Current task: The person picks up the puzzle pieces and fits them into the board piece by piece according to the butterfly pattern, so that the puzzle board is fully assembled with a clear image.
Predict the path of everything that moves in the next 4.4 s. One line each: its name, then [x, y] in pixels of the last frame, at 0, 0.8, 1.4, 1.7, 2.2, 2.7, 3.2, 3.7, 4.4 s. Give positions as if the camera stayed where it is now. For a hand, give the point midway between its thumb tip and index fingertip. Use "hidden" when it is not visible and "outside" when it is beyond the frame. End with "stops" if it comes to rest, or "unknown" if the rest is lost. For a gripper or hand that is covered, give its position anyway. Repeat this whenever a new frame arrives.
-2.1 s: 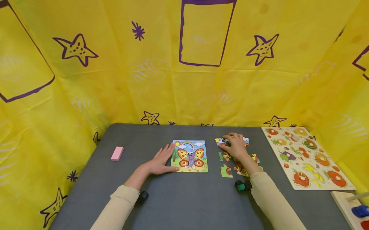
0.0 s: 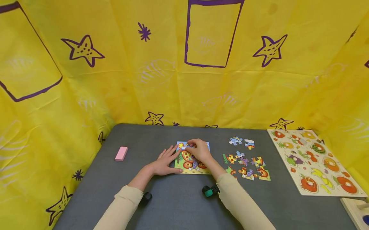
rainbow sky puzzle piece: [236, 141] [236, 141] [236, 141] [236, 141] [236, 140] [236, 140] [215, 141] [193, 147] [192, 147]
right hand: [184, 147] [184, 148] [197, 143] [220, 139] [235, 140] [237, 138] [217, 138] [194, 144] [193, 145]

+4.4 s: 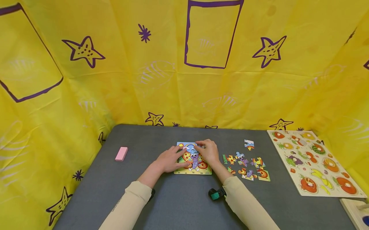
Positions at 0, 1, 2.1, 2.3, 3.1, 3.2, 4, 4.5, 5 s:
cloud corner puzzle piece: [249, 144] [249, 144] [249, 143] [249, 144] [226, 142] [219, 143] [202, 147] stops
left hand: [186, 158] [188, 156] [192, 157] [193, 158] [194, 158] [194, 158] [196, 159] stops
right hand: [193, 146] [192, 149] [247, 140] [250, 144] [229, 139] [222, 140] [203, 145] [203, 147] [201, 150]

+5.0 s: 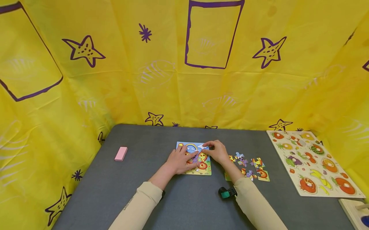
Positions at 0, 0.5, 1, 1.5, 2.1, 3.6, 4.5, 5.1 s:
tree and wing puzzle piece: [231, 158] [231, 158] [231, 158] [229, 159] [225, 158] [183, 156] stops
left hand: [196, 159] [196, 154] [181, 156] [177, 163] [177, 164] [179, 164] [180, 164] [183, 164]
right hand: [201, 150] [201, 150] [224, 153] [230, 160] [226, 158] [184, 154] [184, 158] [186, 159]

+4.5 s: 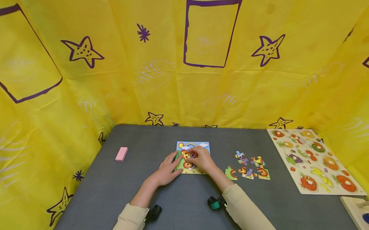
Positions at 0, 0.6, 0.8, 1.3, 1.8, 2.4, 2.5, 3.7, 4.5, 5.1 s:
butterfly face puzzle piece: hidden hidden hidden [240, 155] [241, 157] [238, 156] [234, 156] [193, 155] stops
right hand: [184, 158] [186, 158] [188, 158] [230, 154] [241, 158] [241, 152] [235, 152] [193, 153] stops

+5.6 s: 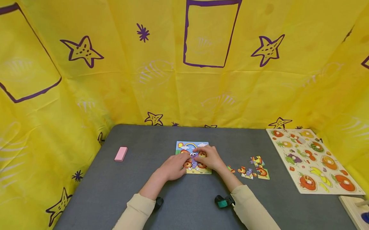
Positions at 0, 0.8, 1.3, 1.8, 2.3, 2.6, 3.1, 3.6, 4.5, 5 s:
spotted wing puzzle piece: [257, 160] [257, 160] [258, 160] [255, 158] [253, 157] [244, 156] [206, 154] [203, 155] stops
right hand: [192, 156] [230, 154] [257, 161] [255, 159] [253, 158] [246, 154] [209, 151] [203, 153] [203, 155] [204, 158]

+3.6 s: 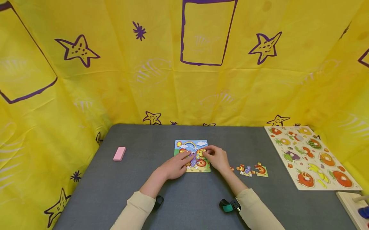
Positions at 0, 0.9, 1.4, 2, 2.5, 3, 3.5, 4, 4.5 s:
green grass corner puzzle piece: [232, 169] [232, 169] [232, 169] [232, 169] [232, 169] [229, 171] [213, 167] [184, 162] [180, 164]
left hand: [189, 162] [189, 162] [189, 162] [189, 161] [178, 165] [173, 177] unknown
right hand: [201, 152] [202, 153] [202, 156] [205, 157] [227, 167] [230, 174] [215, 166] [184, 161] [181, 162]

